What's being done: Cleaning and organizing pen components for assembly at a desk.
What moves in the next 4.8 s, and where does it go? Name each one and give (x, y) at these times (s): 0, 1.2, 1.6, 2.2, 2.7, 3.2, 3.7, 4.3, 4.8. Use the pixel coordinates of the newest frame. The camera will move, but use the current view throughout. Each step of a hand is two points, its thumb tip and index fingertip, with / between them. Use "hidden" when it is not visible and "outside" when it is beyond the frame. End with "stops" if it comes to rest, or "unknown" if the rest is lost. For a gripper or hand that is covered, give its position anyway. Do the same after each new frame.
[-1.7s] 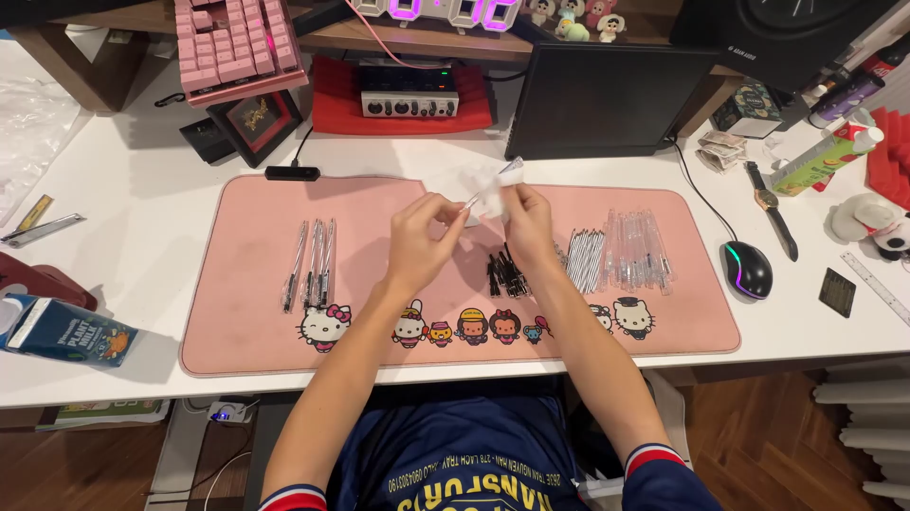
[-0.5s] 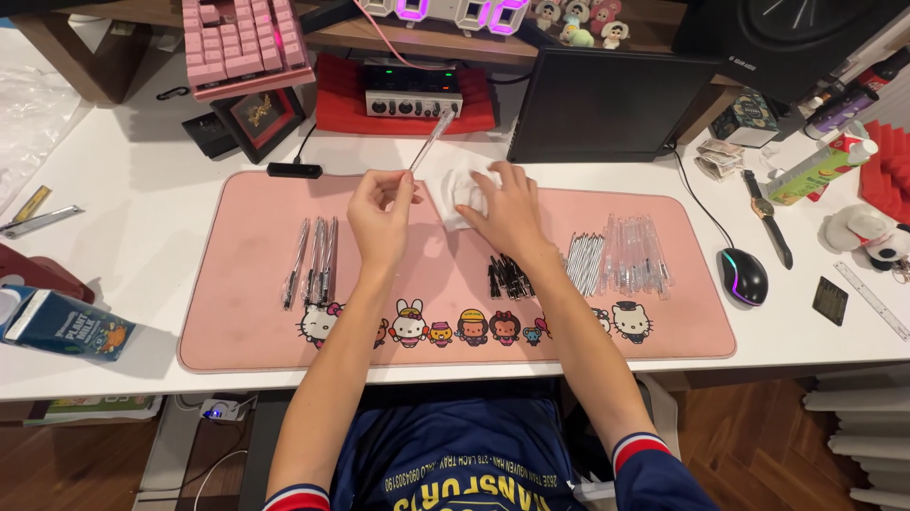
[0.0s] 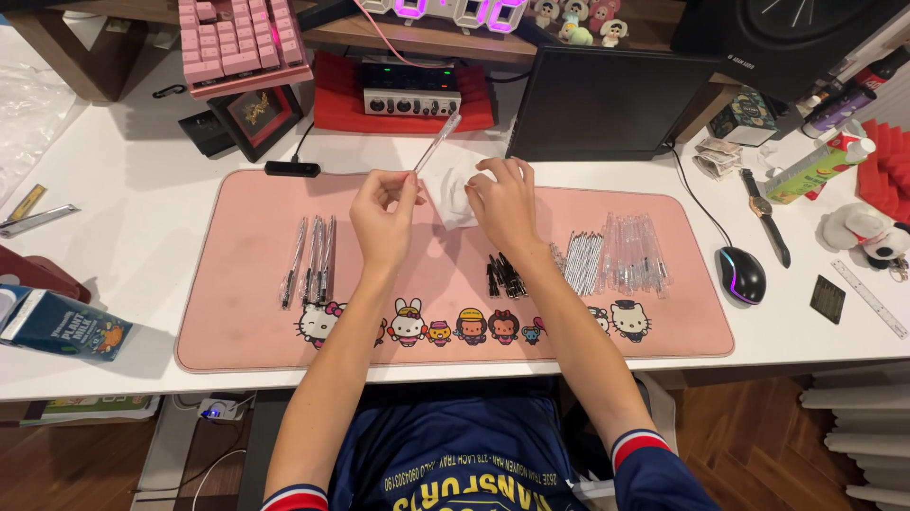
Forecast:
clear pen barrel: (434, 145) (466, 188) (441, 213) (416, 218) (414, 217) (415, 208) (427, 195) (451, 172) (461, 180)
left hand: (413, 177)/(411, 175) (432, 182)/(430, 176) (415, 174)/(428, 182) (407, 170)/(423, 183) (406, 169)/(424, 183) (404, 173)/(427, 181) (429, 186)/(440, 167) (416, 178)/(408, 172) (421, 181)/(414, 175)
right hand: (470, 188)/(471, 185) (496, 202)/(488, 180) (602, 215)/(606, 212) (562, 244)/(564, 246) (553, 239)/(563, 244) (559, 191)/(562, 190) (500, 174)/(500, 166) (513, 175)/(512, 172) (509, 177)/(507, 177)

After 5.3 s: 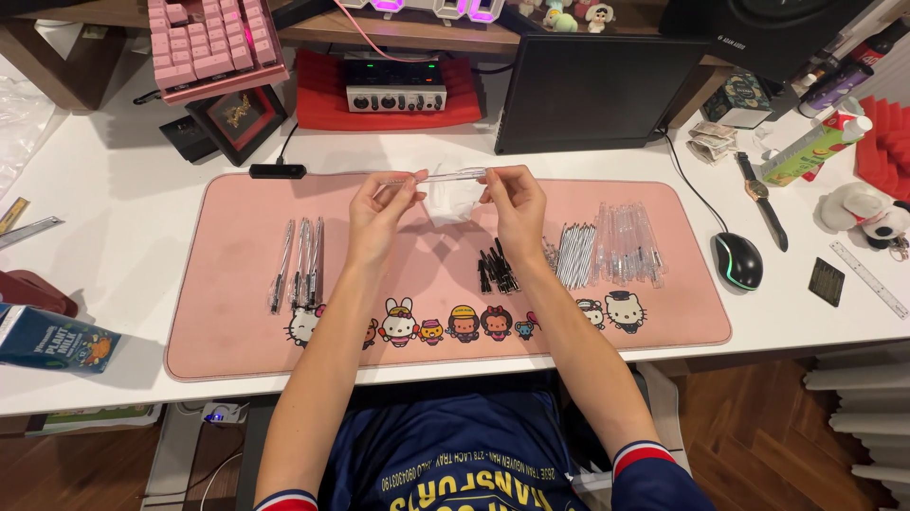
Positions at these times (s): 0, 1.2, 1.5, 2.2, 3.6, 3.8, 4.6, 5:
clear pen barrel: (451, 176) (470, 188) (468, 185) (461, 182) (440, 163) (441, 163) (420, 161) (421, 177)
thin pen refill: hidden hidden hidden hidden hidden hidden (561, 203) (451, 204)
left hand: (415, 182)/(408, 174) (462, 226)/(455, 213) (459, 229)/(450, 214) (455, 226)/(454, 206) (442, 211)/(435, 194) (442, 211)/(435, 193) (443, 206)/(442, 193) (429, 207)/(434, 200)
right hand: (490, 172)/(488, 172) (489, 175)/(494, 151) (465, 188)/(486, 145) (481, 188)/(494, 155) (578, 276)/(583, 284) (578, 274)/(585, 284) (557, 244)/(560, 241) (452, 243)/(456, 244)

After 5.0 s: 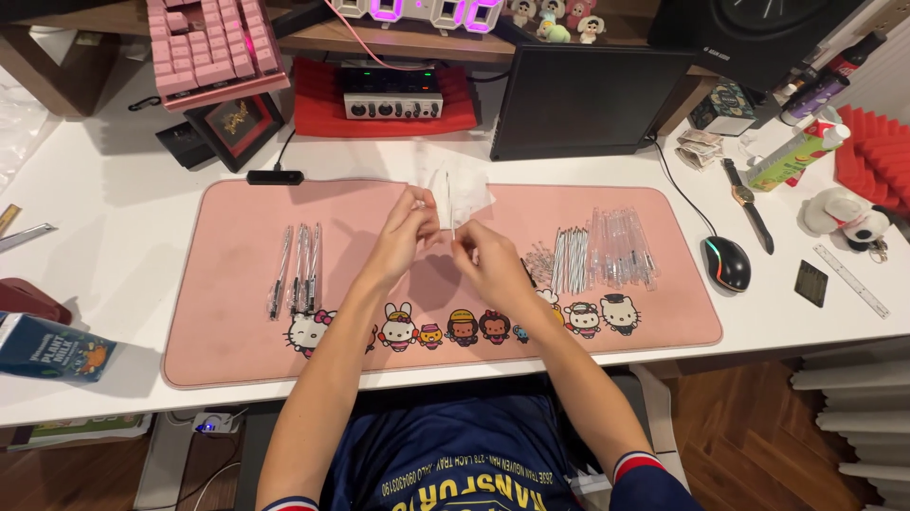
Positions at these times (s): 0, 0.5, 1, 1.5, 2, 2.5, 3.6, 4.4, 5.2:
white tissue: (464, 193) (464, 193) (464, 193) (464, 193) (464, 193) (464, 193) (446, 202) (443, 189) (443, 195)
clear pen barrel: (421, 182) (410, 172) (404, 163) (415, 183) (387, 212) hidden (412, 226) stops
thin pen refill: (451, 209) (437, 206) (481, 183) (524, 161) (509, 170) (440, 217) (408, 188) (438, 194) (451, 206)
left hand: (429, 211)/(434, 204) (438, 203)/(439, 205) (397, 179)/(415, 184) (410, 202)/(408, 204) (388, 228)/(378, 227) (432, 203)/(434, 205) (411, 192)/(418, 196) (436, 202)/(443, 208) (451, 214)/(458, 220)
right hand: (452, 247)/(456, 247) (441, 247)/(446, 247) (490, 185)/(479, 174) (537, 171)/(519, 160) (504, 183)/(502, 174) (450, 224)/(446, 208) (447, 200)/(454, 193) (457, 187)/(440, 208) (445, 199)/(440, 201)

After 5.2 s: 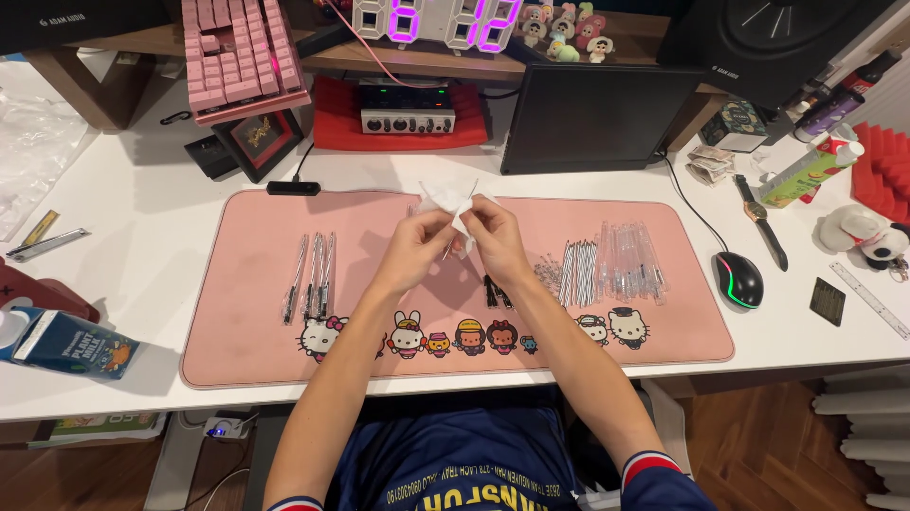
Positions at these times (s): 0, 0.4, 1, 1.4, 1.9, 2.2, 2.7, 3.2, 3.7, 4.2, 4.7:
white tissue: (449, 206) (462, 211) (477, 207) (488, 197) (459, 210) (450, 236) (445, 246) stops
thin pen refill: (459, 217) (473, 211) (474, 219) (477, 214) (469, 206) (454, 233) (441, 219) (448, 221) (436, 211) stops
left hand: (459, 225)/(466, 231) (467, 229)/(471, 234) (467, 232)/(472, 234) (459, 219)/(466, 222) (469, 230)/(471, 226) (436, 199)/(439, 196) (438, 207)/(441, 207) (450, 214)/(450, 213) (438, 200)/(443, 200) stops
right hand: (453, 211)/(448, 213) (475, 202)/(471, 213) (491, 192)/(489, 202) (515, 186)/(510, 189) (468, 209)/(463, 211) (448, 232)/(453, 241) (447, 242)/(451, 252) stops

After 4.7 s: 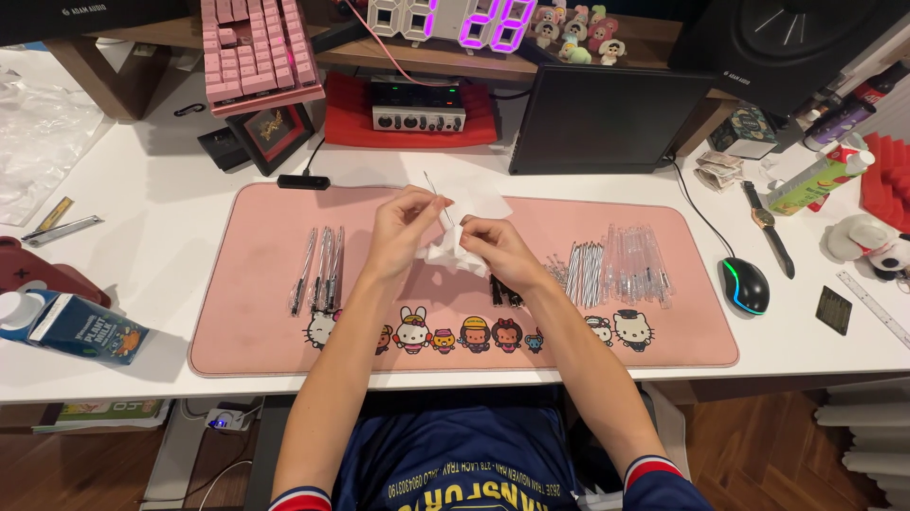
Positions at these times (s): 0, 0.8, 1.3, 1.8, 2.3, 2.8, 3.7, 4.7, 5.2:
white tissue: (454, 250) (453, 248) (468, 228) (457, 211) (449, 221) (456, 210) (476, 219) stops
clear pen barrel: (412, 243) (412, 243) (412, 243) (412, 243) (412, 243) (412, 243) (412, 243) (416, 228) (419, 197)
thin pen refill: (441, 204) (452, 210) (416, 191) (422, 196) (424, 198) (424, 199) (421, 198) (517, 161) (532, 160)
left hand: (445, 199)/(450, 201) (457, 208)/(459, 210) (410, 184)/(415, 189) (412, 183)/(421, 189) (417, 185)/(426, 186) (418, 188)/(427, 190) (414, 186)/(423, 186) (423, 238)/(401, 231) (420, 212)/(414, 218)
right hand: (458, 239)/(463, 251) (459, 236)/(466, 251) (476, 222)/(475, 229) (461, 214)/(466, 200) (451, 228)/(444, 205) (455, 218)/(449, 193) (448, 222)/(436, 197) (518, 192)/(513, 176) (559, 174)/(550, 164)

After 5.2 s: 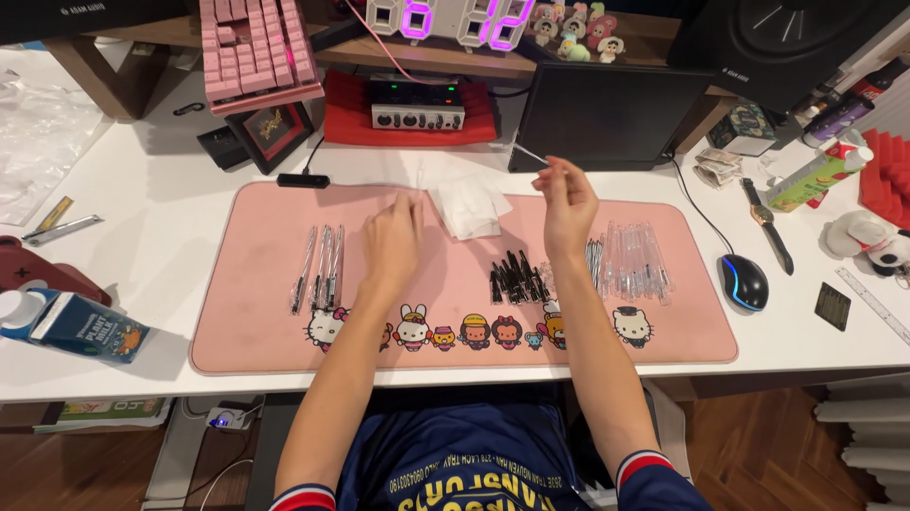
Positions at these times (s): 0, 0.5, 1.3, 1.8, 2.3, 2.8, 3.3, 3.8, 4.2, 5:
clear pen barrel: (419, 192) (459, 194) (466, 198) (466, 194) (478, 192) (481, 193) (478, 196) (486, 208) (480, 224) (460, 250)
thin pen refill: (532, 155) (524, 181) (528, 179) (506, 184) (491, 189) (484, 191) (478, 196) (486, 209) (480, 224) (460, 250)
left hand: (421, 207)/(414, 214) (443, 205)/(447, 197) (448, 208)/(452, 197) (454, 207)/(448, 192) (453, 208)/(455, 190) (454, 211)/(458, 192) (456, 213)/(456, 196) (474, 247)/(475, 226) (484, 250)/(481, 238) (469, 248)/(460, 222)
right hand: (559, 168)/(550, 159) (567, 166)/(562, 154) (575, 168)/(572, 158) (547, 173)/(544, 164) (536, 180)/(540, 175) (528, 183)/(526, 180) (525, 186)/(519, 180) (507, 194)/(509, 171) (491, 200)/(500, 178) (464, 223)/(465, 207)

